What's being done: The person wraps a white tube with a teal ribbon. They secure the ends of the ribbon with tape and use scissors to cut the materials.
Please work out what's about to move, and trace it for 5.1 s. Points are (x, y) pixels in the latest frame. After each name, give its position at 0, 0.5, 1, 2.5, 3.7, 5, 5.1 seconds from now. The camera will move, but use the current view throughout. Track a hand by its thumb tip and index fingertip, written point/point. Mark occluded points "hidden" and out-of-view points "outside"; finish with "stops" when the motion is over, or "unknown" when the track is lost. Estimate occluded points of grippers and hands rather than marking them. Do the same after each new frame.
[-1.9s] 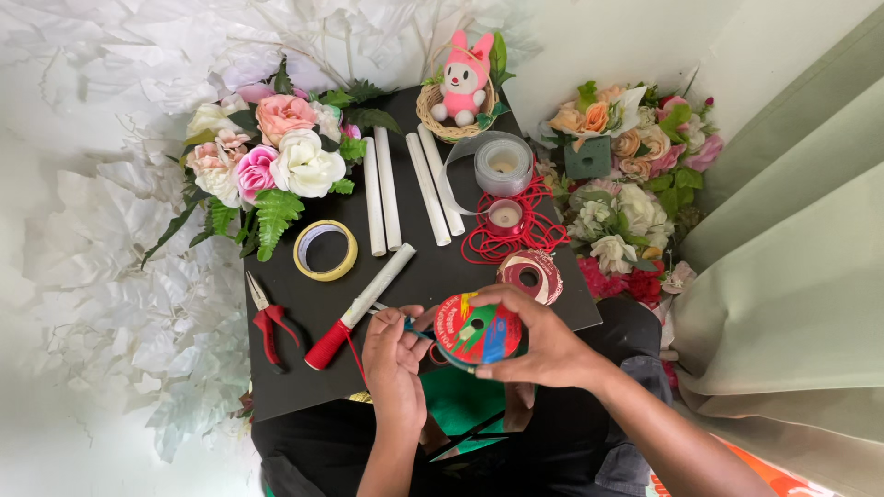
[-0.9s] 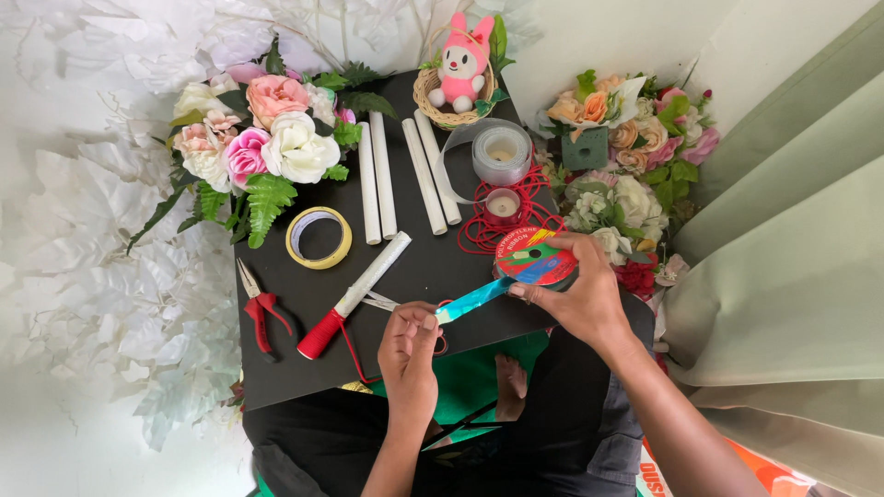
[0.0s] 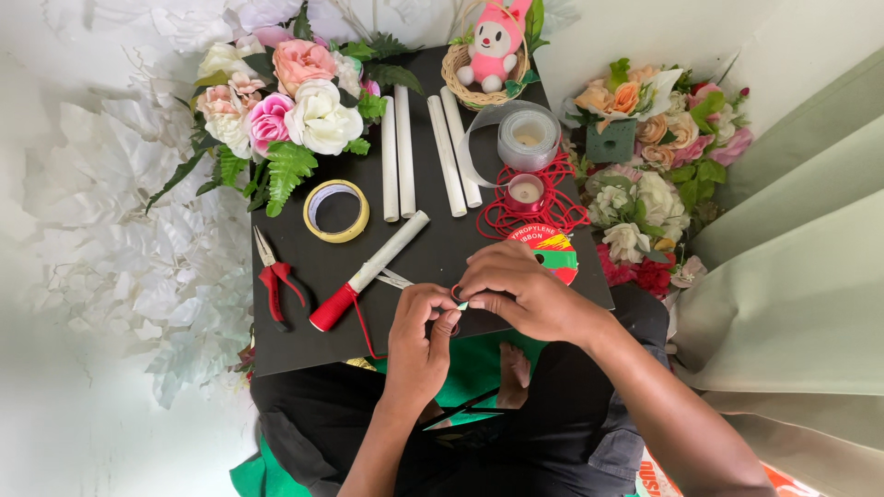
small piece of yellowish tape: (461, 306) (467, 305) (470, 307) hidden (241, 360) stops
left hand: (454, 307)/(454, 311) (459, 305)/(459, 314) (457, 309)/(462, 316) (249, 358)/(248, 368) (366, 290)/(353, 264) (365, 301)/(355, 276) (371, 305)/(361, 280)
right hand: (469, 301)/(461, 301) (466, 294)/(470, 298) (482, 266)/(482, 272) (485, 263)/(480, 262) (479, 274)/(473, 267) (477, 269)/(467, 249) (477, 264)/(460, 244)

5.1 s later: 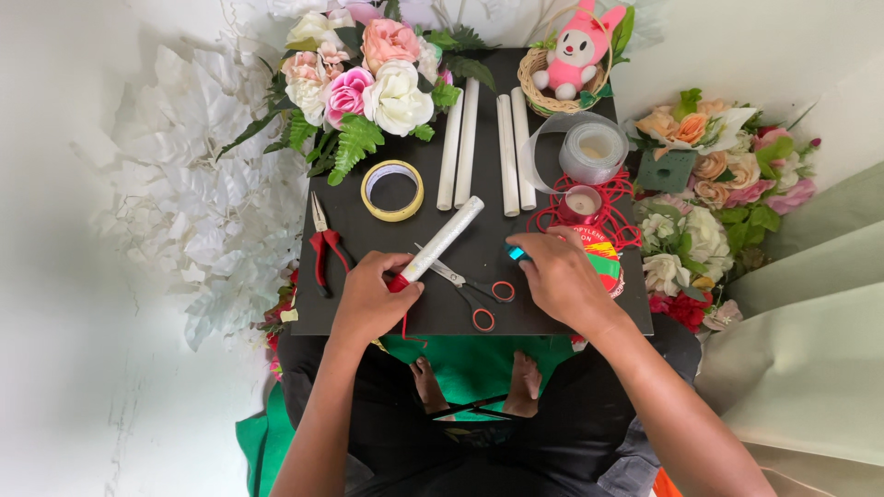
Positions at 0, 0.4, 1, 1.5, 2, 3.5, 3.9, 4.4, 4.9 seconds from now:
white tube with a red end: (432, 250) (473, 254) (489, 250) (479, 250) (487, 253) (498, 261) (498, 260) (498, 264) (468, 254)
left hand: (418, 286)/(410, 260) (459, 296)/(456, 267) (470, 303)/(463, 252) (464, 303)/(457, 257) (484, 306)/(453, 249) (464, 281)/(454, 247) (466, 281)/(463, 251) (467, 283)/(467, 259) (453, 274)/(442, 251)
right hand: (525, 265)/(512, 242) (536, 271)/(522, 264) (533, 273)/(523, 269) (531, 274)/(519, 270) (514, 269)/(506, 268) (513, 275)/(520, 265) (522, 269)/(526, 258) (524, 265)/(530, 257) (518, 275)/(512, 263)

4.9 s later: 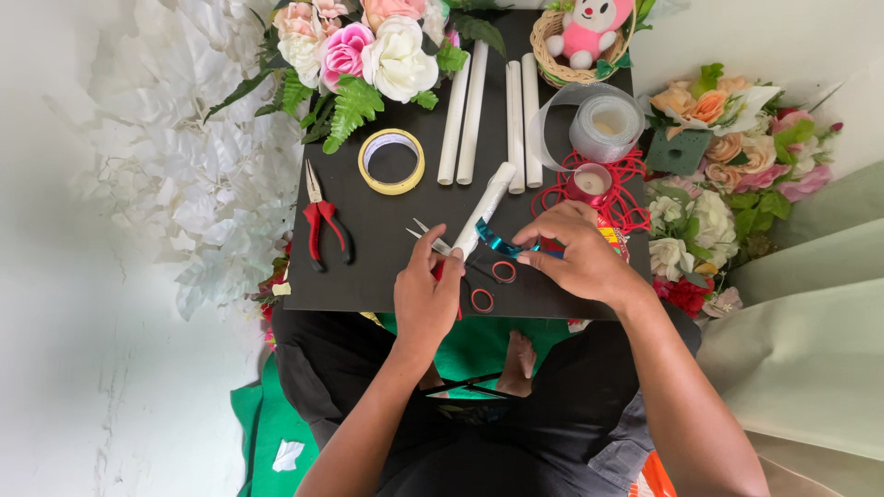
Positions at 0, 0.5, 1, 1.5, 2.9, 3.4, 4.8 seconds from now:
white tube with a red end: (471, 232) (455, 232) (444, 239) (447, 235) (438, 229) (425, 229) (425, 229)
left hand: (454, 253)/(444, 229) (451, 261)/(434, 242) (441, 265)/(419, 242) (441, 265)/(417, 243) (428, 246)/(409, 230) (369, 197)/(366, 185) (368, 184)/(362, 190)
right hand: (522, 256)/(516, 244) (493, 219)/(488, 212) (386, 188)/(386, 182) (379, 185)/(385, 189) (460, 172)/(457, 170) (403, 197)/(394, 175) (405, 198)/(397, 181)

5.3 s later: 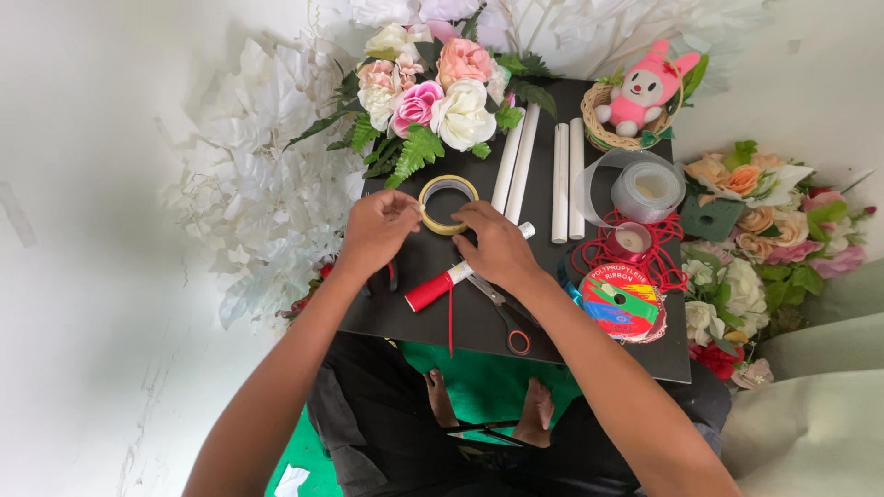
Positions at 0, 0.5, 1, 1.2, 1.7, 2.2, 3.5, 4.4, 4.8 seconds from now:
spool of teal ribbon with a colorful label: (619, 300) (619, 300) (619, 300) (619, 300) (619, 300) (622, 292) (645, 302) (632, 301) (649, 307)
left hand: (418, 212)/(420, 211) (470, 289)/(475, 289) (529, 364)/(533, 369) (536, 364)/(550, 369) (559, 301)/(584, 276) (563, 300)/(563, 296) (546, 328)/(539, 325) (536, 338)/(531, 343) (534, 353)/(525, 353)
right hand: (457, 236)/(453, 217) (497, 292)/(489, 281) (553, 366)/(546, 360) (564, 372)/(557, 362) (615, 335)/(644, 298) (602, 330)/(654, 252) (625, 314)/(670, 256) (632, 339)/(608, 261) (618, 341)/(664, 248)

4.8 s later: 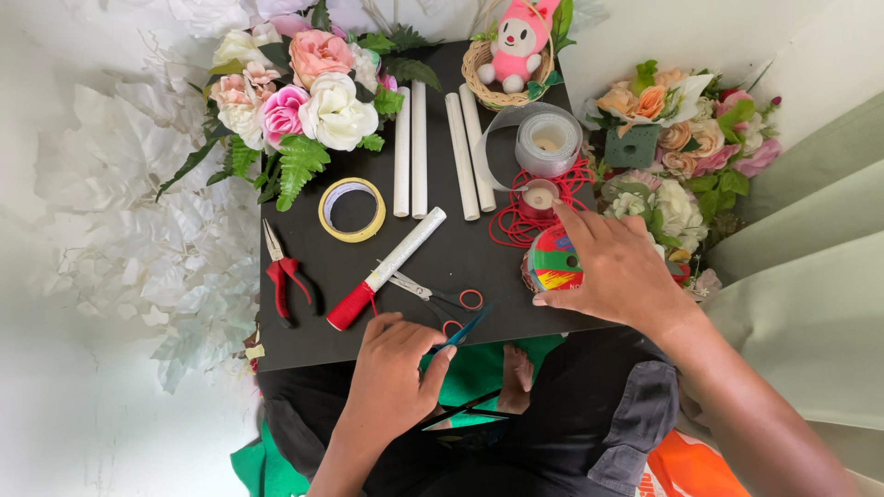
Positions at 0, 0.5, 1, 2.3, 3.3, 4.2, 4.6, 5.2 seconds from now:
spool of teal ribbon with a colorful label: (564, 262) (564, 277) (570, 270) (571, 264) (576, 253) (616, 225) (729, 193) (730, 198)
left hand: (449, 347)/(442, 349) (451, 353)/(445, 351) (436, 352)/(429, 347) (395, 313)/(395, 303) (338, 323)/(338, 311) (322, 330)/(322, 321) (312, 345)/(309, 337) (198, 342)/(194, 339)
right hand: (540, 306)/(558, 203) (564, 328)/(535, 238) (535, 293)/(581, 213) (556, 319)/(552, 219) (540, 275)/(583, 208) (617, 222)/(628, 180) (731, 197)/(736, 179) (732, 198)/(738, 189)

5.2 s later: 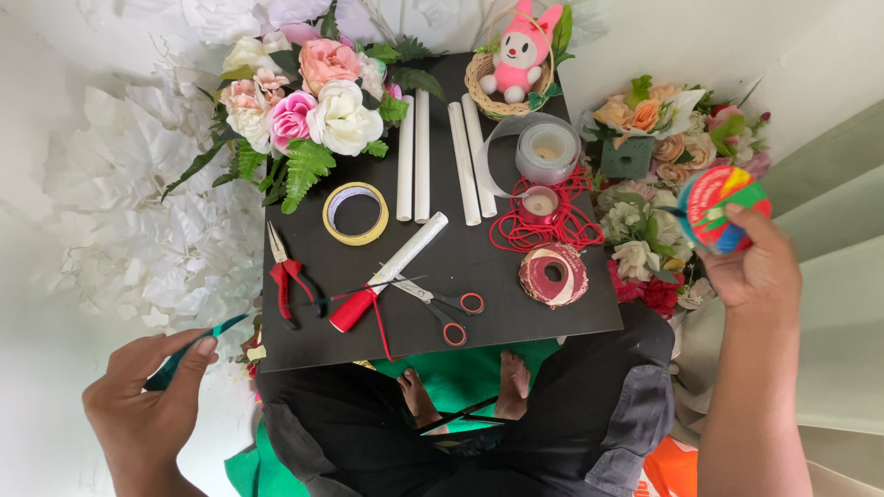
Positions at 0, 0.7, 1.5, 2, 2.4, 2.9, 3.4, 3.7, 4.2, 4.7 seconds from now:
spool of teal ribbon with a colorful label: (725, 207) (583, 241) (556, 136) stops
left hand: (207, 342)/(204, 338) (243, 385)/(228, 375) (410, 372)/(409, 369) (467, 338)/(467, 332) (458, 331)/(455, 324) (459, 316)/(434, 274) (480, 319)/(474, 307) (484, 325)/(476, 311) (487, 323)/(481, 310) (492, 323)/(486, 310)
right hand: (727, 207)/(733, 199) (586, 237)/(595, 199) (564, 121)/(616, 77) (491, 327)/(481, 246) (480, 332)/(475, 269) (481, 339)/(490, 280) (494, 329)/(497, 284) (514, 305)/(502, 302) (499, 311)/(491, 308) (497, 310)/(489, 307)

